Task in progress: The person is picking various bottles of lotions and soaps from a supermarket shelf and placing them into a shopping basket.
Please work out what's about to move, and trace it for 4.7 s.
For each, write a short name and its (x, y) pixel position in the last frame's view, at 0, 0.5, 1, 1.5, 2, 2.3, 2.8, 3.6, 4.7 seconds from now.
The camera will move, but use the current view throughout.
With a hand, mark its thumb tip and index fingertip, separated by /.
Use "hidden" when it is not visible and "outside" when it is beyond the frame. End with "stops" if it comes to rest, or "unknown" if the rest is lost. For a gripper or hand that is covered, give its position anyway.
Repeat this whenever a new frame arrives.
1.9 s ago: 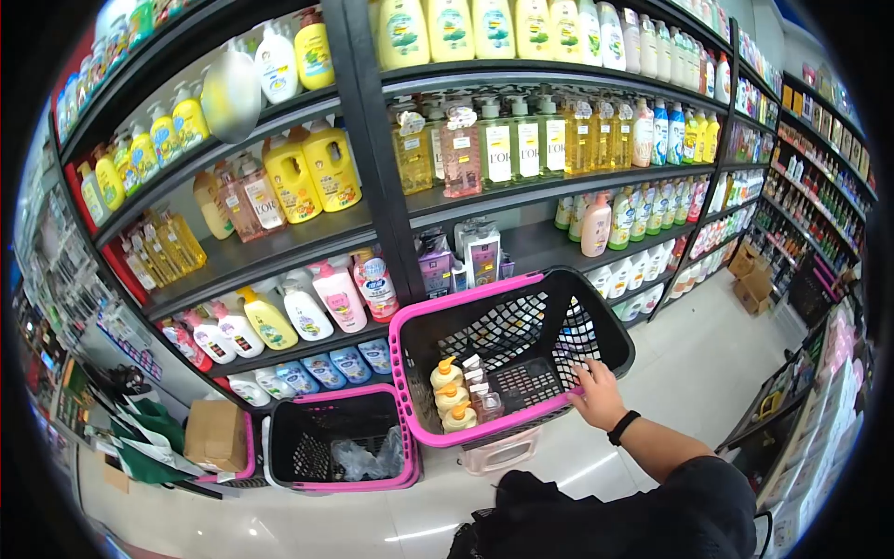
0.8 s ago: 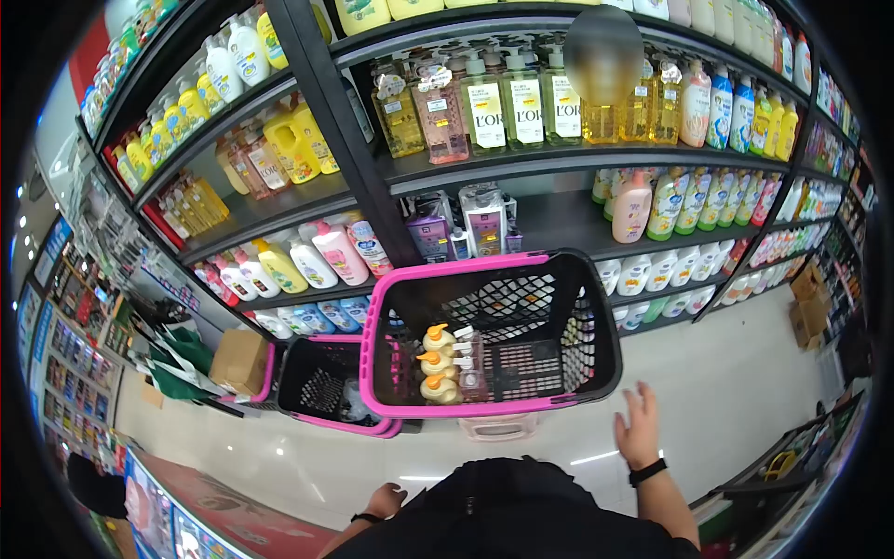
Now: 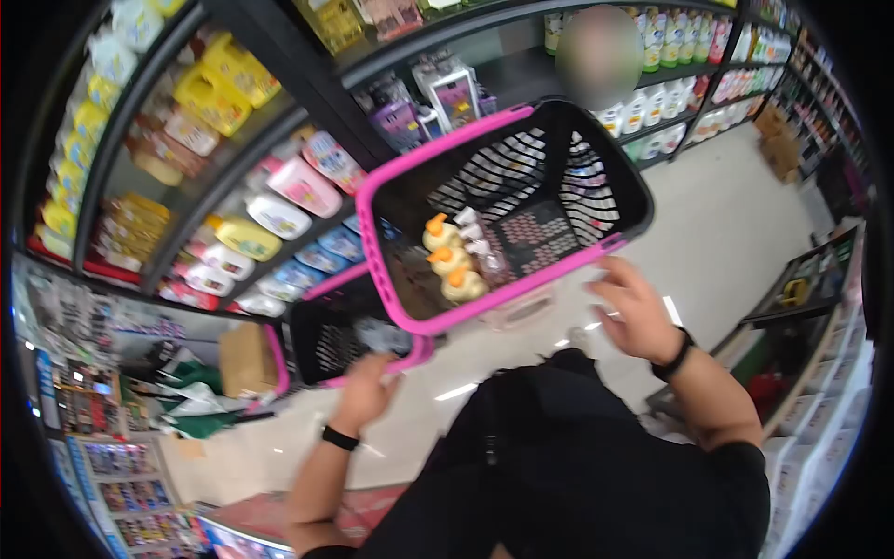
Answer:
pink floral bottle with gold pump: (334, 161) (334, 161) (334, 161) (334, 161) (334, 161) (334, 161) (334, 161) (320, 170) (229, 233)
left hand: (397, 381)/(391, 360) (263, 491)/(240, 474) (348, 528)/(331, 518) (190, 442)/(182, 423) (265, 557)/(240, 547) (346, 452)/(336, 442) (403, 462)/(401, 465) (334, 419)/(335, 421) (288, 307)/(270, 275)
right hand: (605, 309)/(592, 290) (521, 352)/(500, 339) (538, 331)/(524, 323) (433, 386)/(416, 378) (460, 358)/(444, 349) (433, 346)/(417, 335) (333, 203)/(319, 184) (306, 145)/(312, 142) (247, 196)/(244, 182)

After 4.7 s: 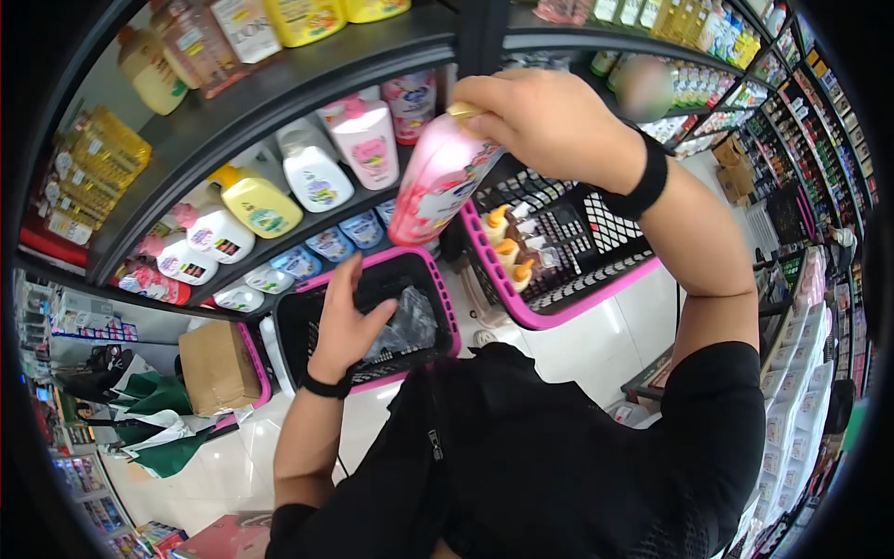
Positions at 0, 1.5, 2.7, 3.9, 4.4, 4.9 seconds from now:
pink floral bottle with gold pump: (441, 175) (542, 275) stops
pale pink pump bottle: (366, 143) (366, 143) (364, 146) (445, 322) (619, 232) (612, 235)
left hand: (390, 305)/(360, 258) (538, 276)/(535, 266) (410, 458)/(409, 462) (461, 375)/(434, 295) (616, 270)/(592, 211) (551, 302)/(540, 284)
right hand: (475, 126)/(467, 103) (557, 273)/(546, 264) (367, 150)/(368, 104) (475, 361)/(449, 271) (666, 215)/(668, 197) (621, 227)/(618, 221)

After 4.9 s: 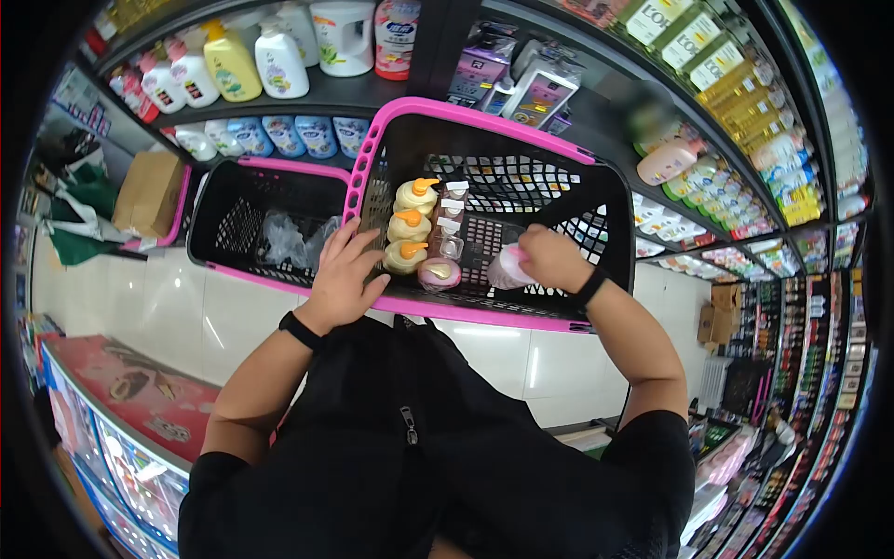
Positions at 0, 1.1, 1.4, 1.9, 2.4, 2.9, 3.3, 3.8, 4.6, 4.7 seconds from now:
pale pink pump bottle: (514, 266) (481, 278) stops
white bottle with white pump: (281, 61) (281, 61) (281, 61) (279, 64) (264, 80) (247, 227) (341, 212) (513, 230) (474, 252) (475, 252)
left hand: (382, 281)/(381, 255) (376, 285)/(378, 263) (307, 266)/(305, 222) (196, 241)/(200, 220) (193, 251)/(197, 236) (231, 261)/(256, 207) (320, 258)/(340, 188) (426, 281)/(432, 214) (384, 282)/(380, 236) (383, 281)/(381, 237)
right hand: (526, 262)/(528, 254) (481, 246)/(487, 233) (415, 153)/(421, 138) (280, 61)/(308, 32) (253, 79)/(274, 53) (213, 231)/(252, 163) (342, 222)/(365, 140) (528, 210)/(546, 183) (485, 257)/(486, 241) (487, 256)/(488, 240)

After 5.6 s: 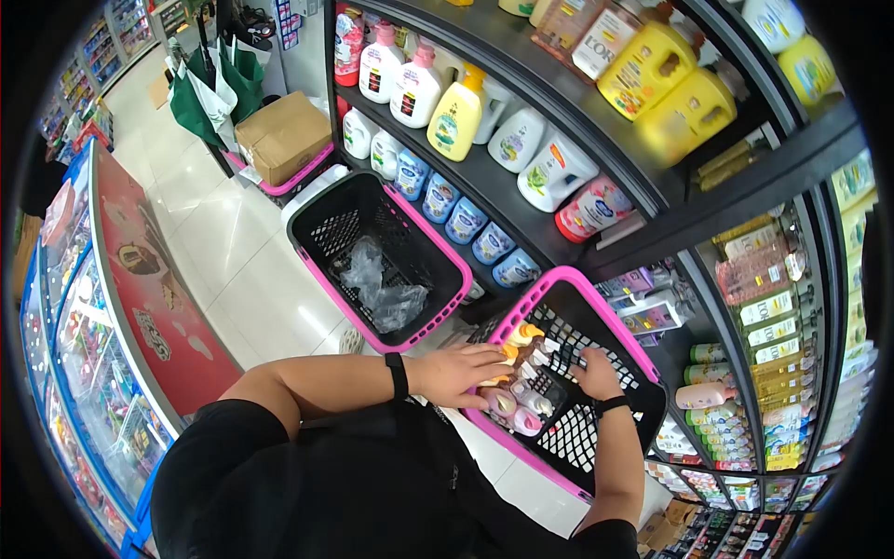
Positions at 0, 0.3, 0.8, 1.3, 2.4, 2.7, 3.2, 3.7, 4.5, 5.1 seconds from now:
yellow pump bottle: (457, 115) (457, 115) (456, 118) (421, 159) (597, 408) (603, 416) (556, 388) (543, 382) stops
left hand: (483, 404)/(509, 371) (416, 289)/(425, 274) (304, 236)/(306, 231) (338, 209)/(343, 176) (555, 418)/(587, 371) (500, 392)/(518, 358) (494, 386)/(504, 361) (495, 386)/(505, 361) (391, 314)/(396, 298) (287, 222)/(289, 212)
right hand: (574, 369)/(582, 357) (539, 255)/(545, 237) (454, 98)/(481, 87) (412, 151)/(440, 130) (641, 424)/(660, 409) (626, 410)/(637, 396) (570, 392)/(576, 383) (551, 386)/(558, 375) (589, 314)/(597, 310) (407, 88)/(433, 72)

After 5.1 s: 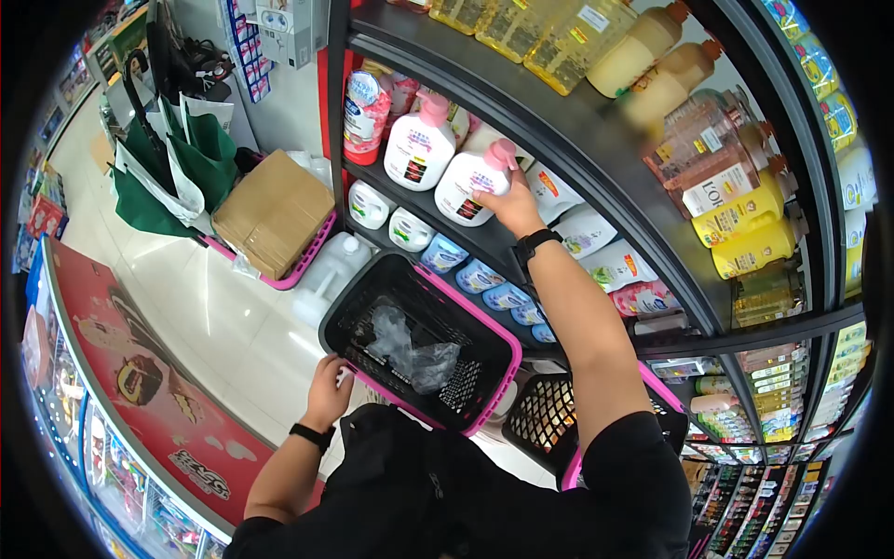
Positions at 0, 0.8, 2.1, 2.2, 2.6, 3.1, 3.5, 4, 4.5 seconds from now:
white bottle with pink pump: (472, 184) (458, 336) (661, 438) (653, 431) (620, 414) (600, 408) stops
left hand: (352, 377)/(347, 362) (426, 367)/(438, 335) (585, 479)/(601, 457) (578, 486)/(594, 466) (579, 489)/(589, 466) (579, 488)/(589, 465) (580, 491)/(592, 458) (506, 458)/(506, 434) (366, 387)/(363, 365)
right hand: (474, 196)/(498, 163) (476, 344)/(497, 311) (675, 446)/(684, 435) (664, 438)/(673, 429) (630, 420)/(638, 410) (609, 412)/(617, 402) (607, 416)/(620, 399) (652, 389)/(658, 381) (464, 193)/(486, 155)

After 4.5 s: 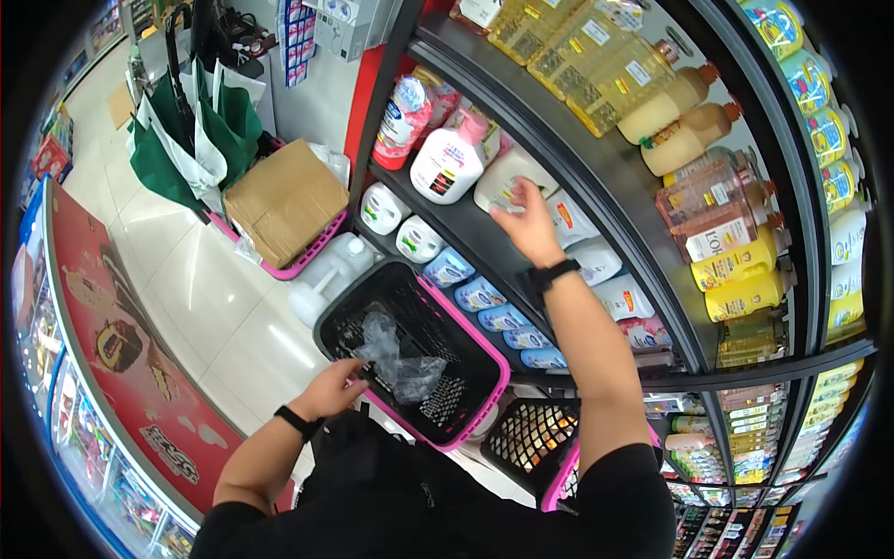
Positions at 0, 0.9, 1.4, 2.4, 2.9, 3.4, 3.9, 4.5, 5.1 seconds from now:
white bottle with pink pump: (448, 161) (446, 181) (444, 377) (647, 505) (579, 490) (563, 486) (575, 494) hidden hidden
left hand: (365, 387)/(363, 366) (346, 321)/(349, 311) (407, 366)/(428, 365) (573, 512)/(594, 489) (570, 513)/(579, 495) (569, 513)/(578, 495) (577, 513)/(587, 493) (429, 409)/(433, 385) (301, 378)/(298, 363)
right hand: (490, 212)/(515, 180) (439, 184)/(467, 161) (461, 407)/(496, 357) (654, 505)/(663, 498) (584, 495)/(585, 485) (564, 497)/(568, 482) (595, 481)/(599, 471) (581, 371)/(584, 355) (399, 113)/(435, 90)

